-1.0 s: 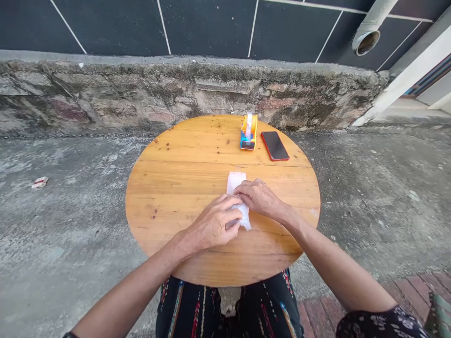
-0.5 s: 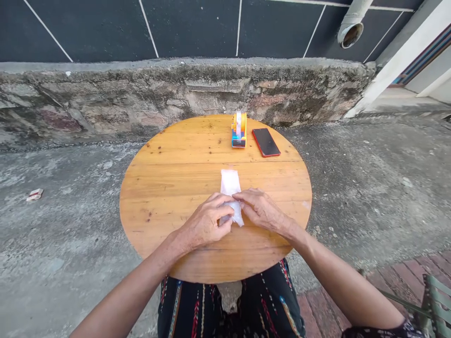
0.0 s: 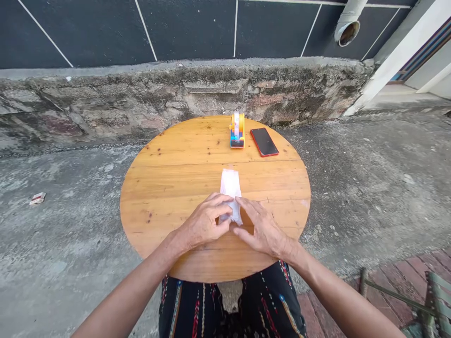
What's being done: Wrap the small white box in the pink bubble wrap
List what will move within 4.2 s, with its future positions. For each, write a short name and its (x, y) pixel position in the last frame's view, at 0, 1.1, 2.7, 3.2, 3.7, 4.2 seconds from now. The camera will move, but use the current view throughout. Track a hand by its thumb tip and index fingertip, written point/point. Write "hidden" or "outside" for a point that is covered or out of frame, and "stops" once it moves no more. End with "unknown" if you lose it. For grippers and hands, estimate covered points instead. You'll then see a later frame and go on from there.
small white box in pink bubble wrap: (230, 199) (231, 214) (229, 212) stops
left hand: (224, 218)/(232, 220) (228, 229)/(231, 232) (226, 237)/(235, 205) (227, 231)/(237, 215) (215, 219)/(226, 203) (225, 200)/(219, 208)
right hand: (237, 227)/(234, 200) (237, 232)/(230, 215) unknown

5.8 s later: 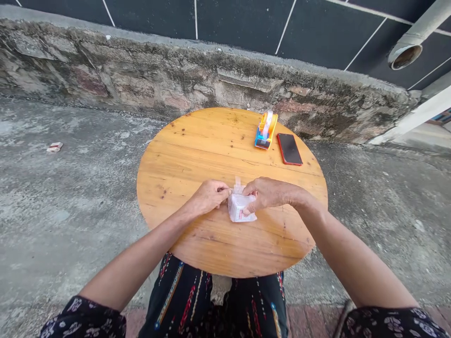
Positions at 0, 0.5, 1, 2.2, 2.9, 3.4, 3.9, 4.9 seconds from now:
left hand: (230, 192)/(231, 198) (233, 196)/(230, 199) (229, 197)/(227, 201) (239, 204)/(240, 191) (239, 208)/(241, 193) (245, 206)/(246, 193) (245, 212)/(249, 197) (240, 214)/(240, 199)
right hand: (245, 212)/(253, 207) (247, 213)/(255, 209) (244, 207)/(248, 203) (247, 191)/(245, 192) (258, 217)/(260, 194) (252, 219)/(256, 194) (260, 227)/(256, 199) (251, 196)/(249, 202)

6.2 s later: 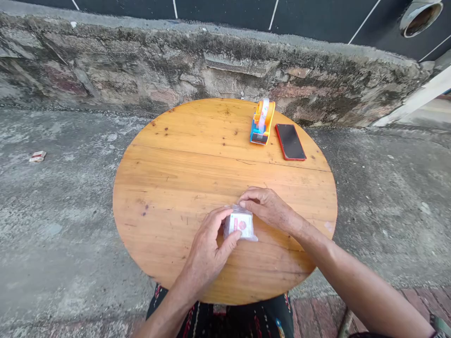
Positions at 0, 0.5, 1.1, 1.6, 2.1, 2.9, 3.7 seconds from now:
left hand: (235, 230)/(234, 211) (237, 230)/(235, 211) (237, 228)/(235, 211) (236, 227)/(235, 210) (235, 228)/(236, 213) (233, 229)/(233, 213) (227, 227)/(223, 204)
right hand: (242, 203)/(238, 210) (242, 206)/(241, 214) (246, 214)/(241, 222) (244, 221)/(241, 230) (249, 222)/(236, 222) (253, 242)/(257, 202) (244, 238)/(252, 204)

